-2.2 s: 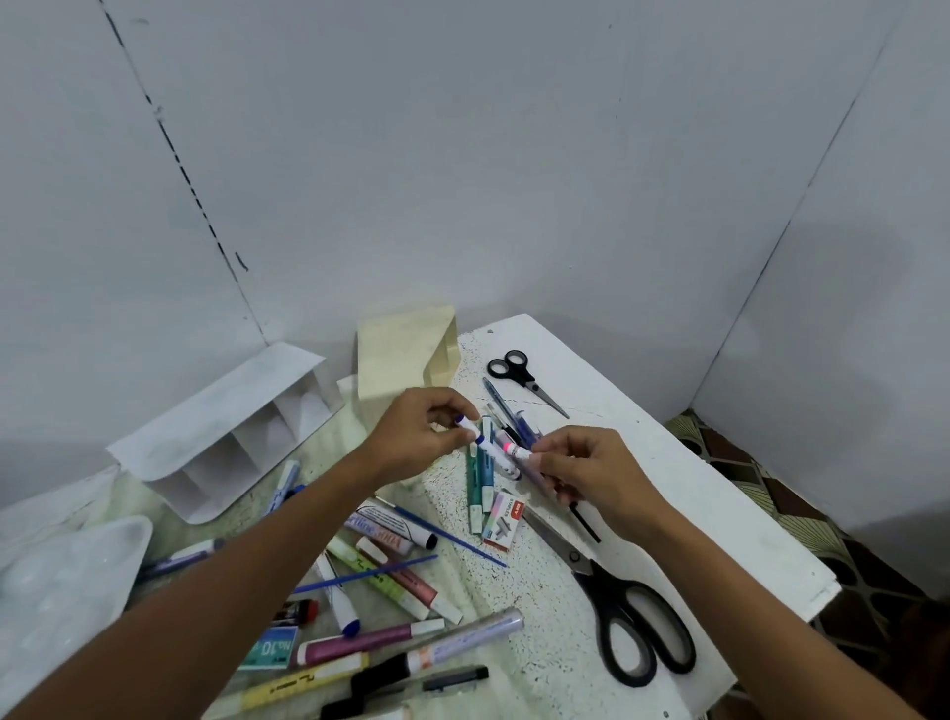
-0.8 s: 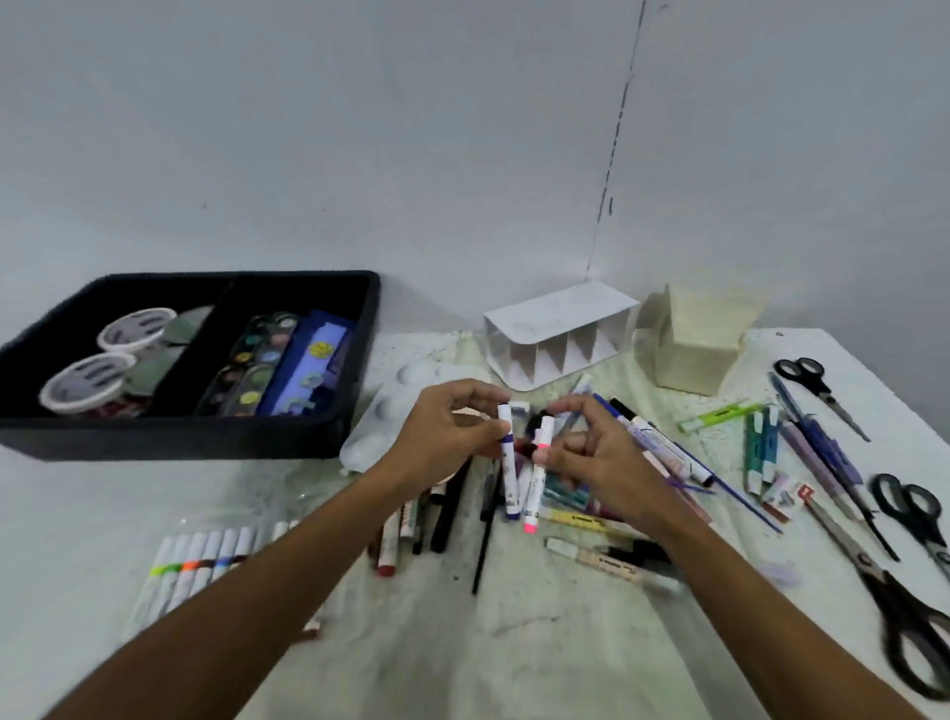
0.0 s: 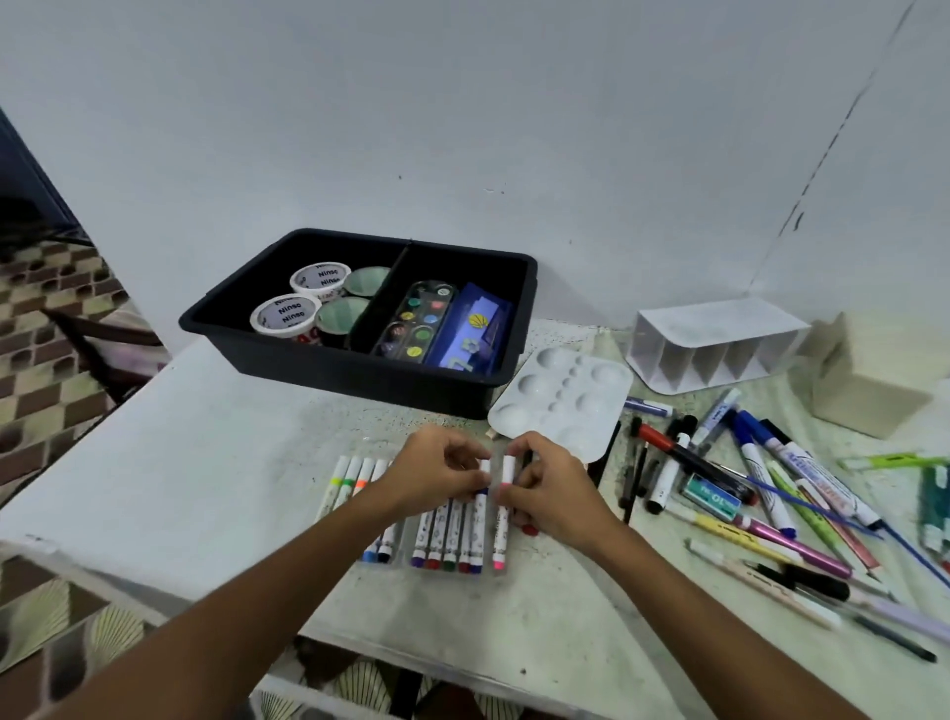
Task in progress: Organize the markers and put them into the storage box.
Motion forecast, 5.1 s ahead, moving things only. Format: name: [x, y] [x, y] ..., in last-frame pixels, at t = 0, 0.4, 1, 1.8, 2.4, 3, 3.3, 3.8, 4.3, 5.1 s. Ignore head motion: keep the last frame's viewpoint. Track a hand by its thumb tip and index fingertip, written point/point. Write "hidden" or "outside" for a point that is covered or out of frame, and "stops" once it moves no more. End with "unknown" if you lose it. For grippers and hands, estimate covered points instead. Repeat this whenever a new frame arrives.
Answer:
white marker with pink band: [503, 514] [500, 524] [500, 532] [470, 527] [470, 527] [470, 527] hidden hidden hidden hidden
clear plastic marker case: [416, 517] [416, 517] [416, 517] [385, 520] [335, 524] [297, 494] [300, 510] stops
left hand: [487, 475]/[489, 458] [493, 498]/[493, 454] [495, 543]/[499, 477] [375, 579]/[390, 459] [290, 550]/[279, 436] [312, 456]/[277, 377] [343, 546]/[336, 445] [331, 605]/[337, 489] [295, 563]/[306, 492] [291, 567]/[299, 504]
right hand: [495, 489]/[506, 462] [485, 507]/[496, 455] [486, 546]/[484, 486] [465, 588]/[459, 465] [443, 586]/[427, 459] [350, 586]/[402, 438] [368, 505]/[409, 410] [382, 520]/[370, 484] [369, 546]/[371, 502] [368, 536]/[374, 498]

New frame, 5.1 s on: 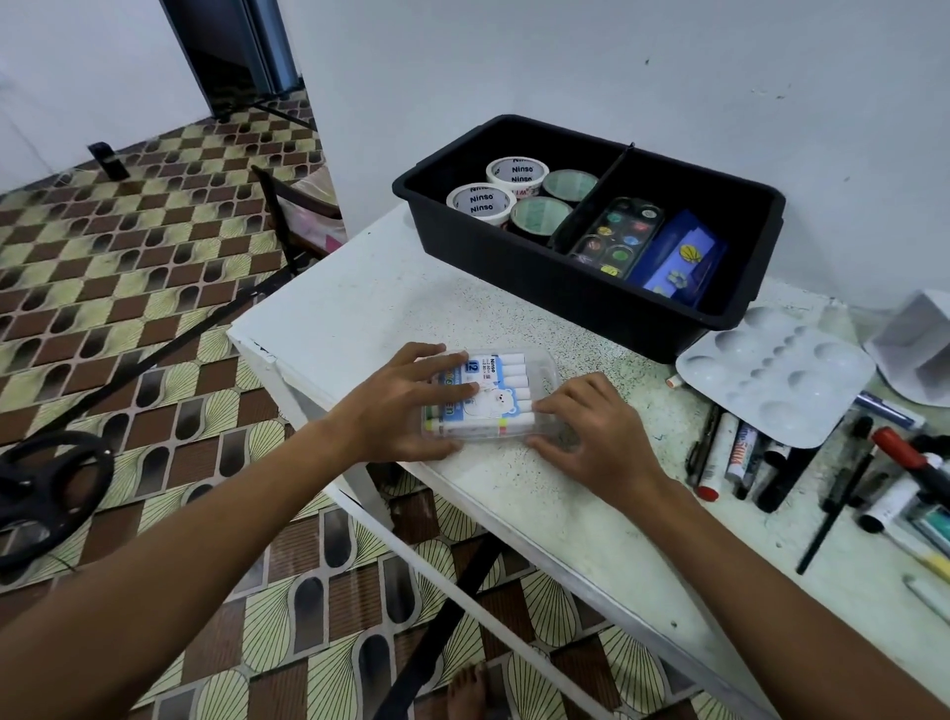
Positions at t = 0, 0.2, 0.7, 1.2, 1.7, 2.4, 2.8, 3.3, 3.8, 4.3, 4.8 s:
clear plastic marker case: [488, 396] [497, 400] [551, 423] [555, 426] [613, 339] [650, 191] [630, 227] [622, 243] [627, 249] [620, 245] [620, 245]
white paint palette: [775, 374] [775, 374] [775, 374] [775, 374] [775, 374] [775, 374] [775, 374] [775, 374] [775, 374] [775, 374] [801, 364]
left hand: [459, 442]/[471, 389] [481, 450]/[479, 390] [522, 452]/[524, 412] [545, 482]/[546, 366] [608, 420]/[595, 271] [642, 227]/[643, 149] [611, 264]/[634, 200] [632, 251]/[642, 230] [637, 285]/[676, 236] [681, 280]/[686, 244] [838, 440]/[853, 378]
right hand: [527, 440]/[543, 406] [550, 433]/[556, 400] [597, 416]/[595, 371] [561, 502]/[591, 375] [623, 449]/[651, 285] [663, 241]/[686, 170] [639, 268]/[656, 217] [665, 247]/[680, 218] [695, 262]/[712, 239] [733, 266]/[731, 250] [806, 411]/[822, 354]

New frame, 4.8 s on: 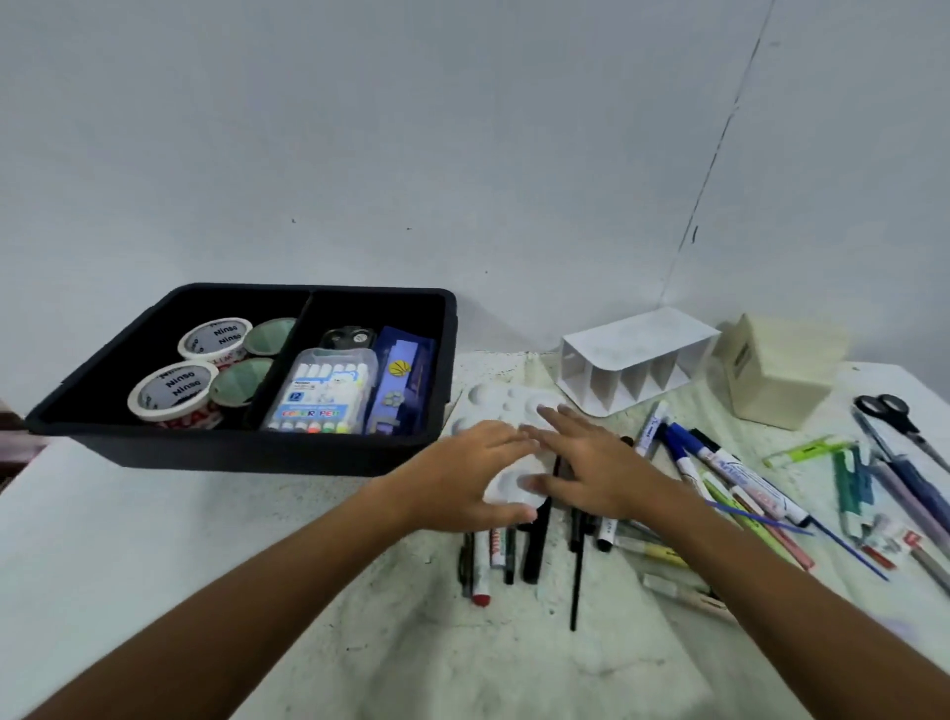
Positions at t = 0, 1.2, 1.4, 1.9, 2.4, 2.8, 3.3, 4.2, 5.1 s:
white paint palette: [505, 438] [522, 458] [530, 457] [535, 412] [482, 414] [463, 404] [407, 371] [356, 372] [351, 375]
left hand: [537, 509]/[536, 439] [542, 489]/[508, 436] [564, 474]/[526, 418] [564, 437]/[552, 378] [472, 380]/[467, 342] [431, 372]/[432, 331] [356, 383]/[344, 327] [344, 402]/[336, 329] [351, 417]/[354, 357]
right hand: [523, 477]/[520, 418] [572, 441]/[581, 400] [570, 439]/[575, 407] [578, 409]/[562, 395] [520, 428]/[529, 383] [517, 443]/[510, 388] [456, 394]/[463, 336] [390, 381]/[410, 340] [380, 386]/[389, 349]

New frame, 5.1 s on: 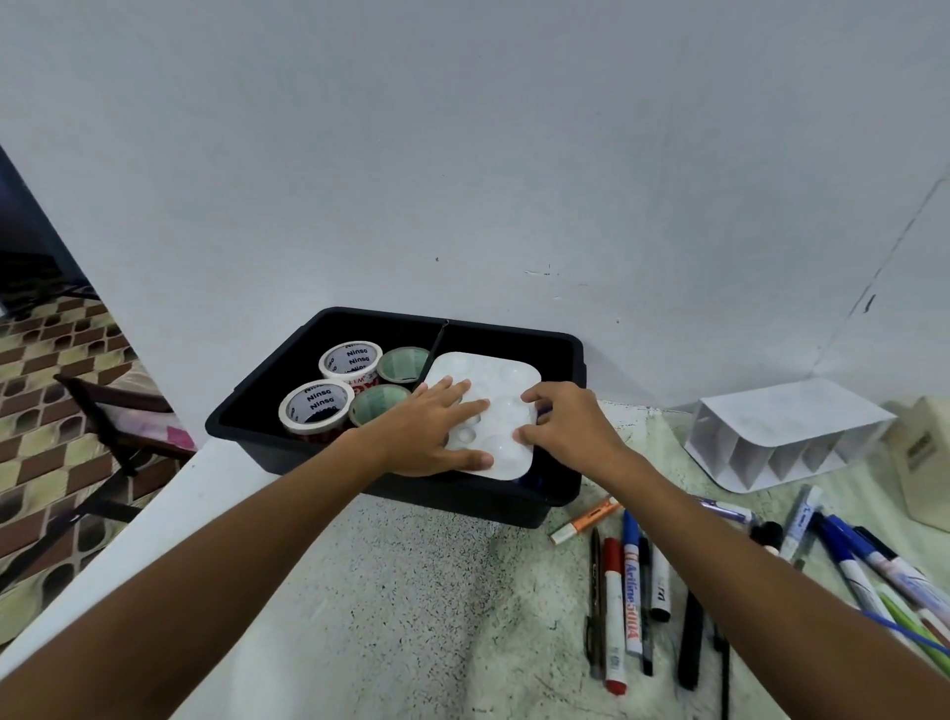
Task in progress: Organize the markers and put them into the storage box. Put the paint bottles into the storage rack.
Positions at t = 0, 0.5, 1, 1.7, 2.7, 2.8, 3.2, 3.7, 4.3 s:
white paint palette: [481, 414] [496, 415] [508, 416] stops
white four-slot storage rack: [788, 434] [788, 434] [788, 434] [788, 434] [783, 442] [784, 437] [784, 370] [770, 401] [744, 388]
left hand: [489, 461]/[488, 397] [511, 475]/[506, 406] [527, 465]/[515, 416] [555, 462]/[548, 403] [763, 456]/[742, 416] [760, 452]/[741, 413] [784, 380]/[669, 300] [750, 465]/[723, 353] [711, 462]/[691, 368]
right hand: [514, 431]/[523, 393] [534, 434]/[531, 402] [548, 441]/[538, 429] [581, 444]/[579, 409] [800, 458]/[738, 384] [795, 456]/[734, 378] [793, 401]/[803, 305] [777, 434]/[782, 358] [743, 471]/[760, 388]

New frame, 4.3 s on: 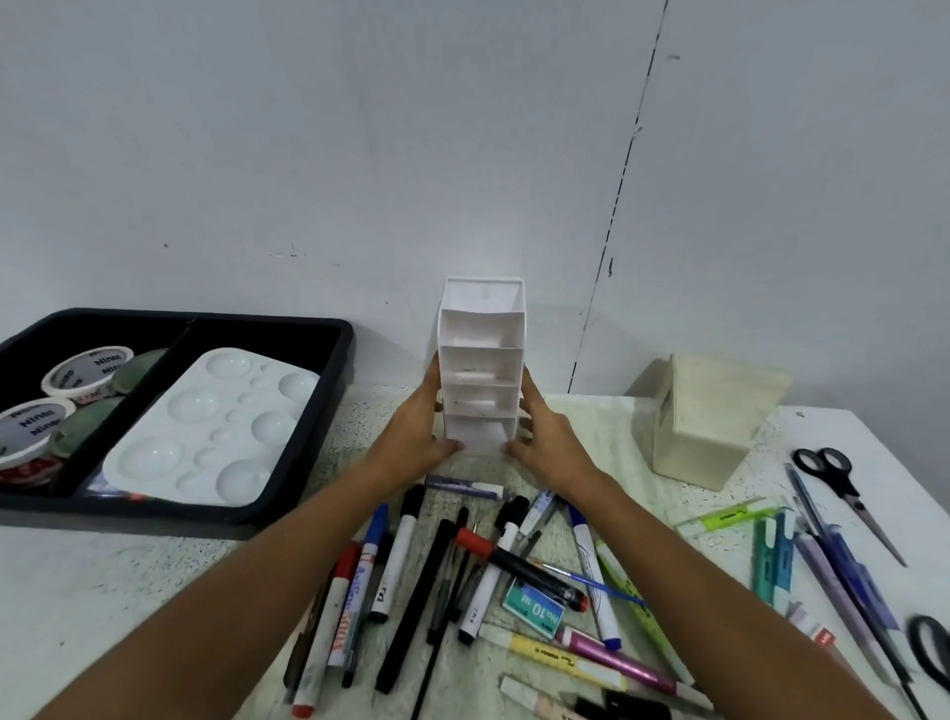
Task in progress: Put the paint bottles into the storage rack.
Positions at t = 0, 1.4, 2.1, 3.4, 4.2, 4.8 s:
yellow highlighter: [549, 656] [549, 656] [549, 656] [608, 641] [466, 557] [475, 491]
magenta highlighter: [631, 667] [631, 667] [631, 667] [617, 628] [517, 607] [533, 524]
left hand: [468, 442]/[443, 347] [518, 611]/[513, 534] [536, 604]/[523, 513] [588, 643]/[581, 632] [475, 536]/[466, 489] [469, 470]/[468, 438]
right hand: [503, 446]/[517, 361] [581, 608]/[585, 551] [638, 557]/[621, 535] [647, 607]/[625, 589] [517, 608]/[491, 580] [535, 484]/[521, 464]

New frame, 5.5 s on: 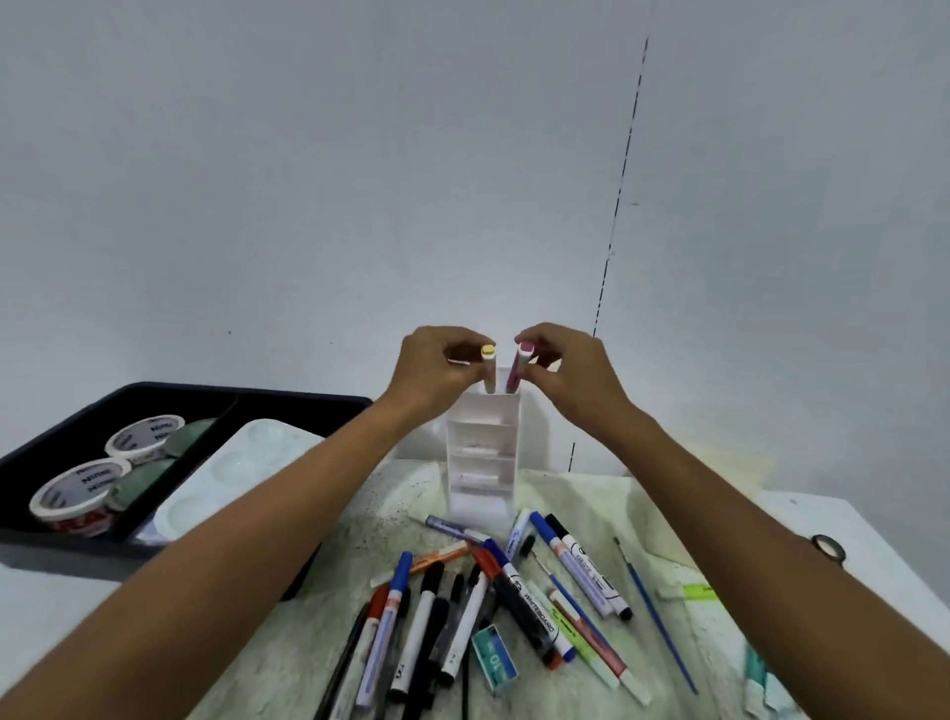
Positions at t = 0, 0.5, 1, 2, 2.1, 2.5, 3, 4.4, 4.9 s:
yellow highlighter: [488, 368] [499, 384] stops
lime green highlighter: [583, 647] [583, 647] [583, 647] [575, 636] [579, 637] [551, 580] [456, 335] [471, 382] [471, 380]
coral red highlighter: [598, 644] [598, 644] [598, 644] [611, 648] [615, 649] [580, 595] [509, 328] [486, 383] [486, 381]
left hand: [492, 368]/[491, 348] [505, 395]/[503, 377] [485, 497]/[492, 464] [546, 597]/[537, 576] [546, 600]/[536, 582] [529, 547]/[534, 524] [441, 319]/[443, 296] [488, 390]/[488, 370] [473, 559]/[464, 533]
right hand: [526, 367]/[517, 353] [507, 392]/[506, 380] [537, 466]/[522, 447] [577, 613]/[543, 584] [578, 616]/[549, 585] [566, 570]/[551, 534] [517, 313]/[522, 287] [491, 389]/[481, 379] [521, 533]/[507, 512]

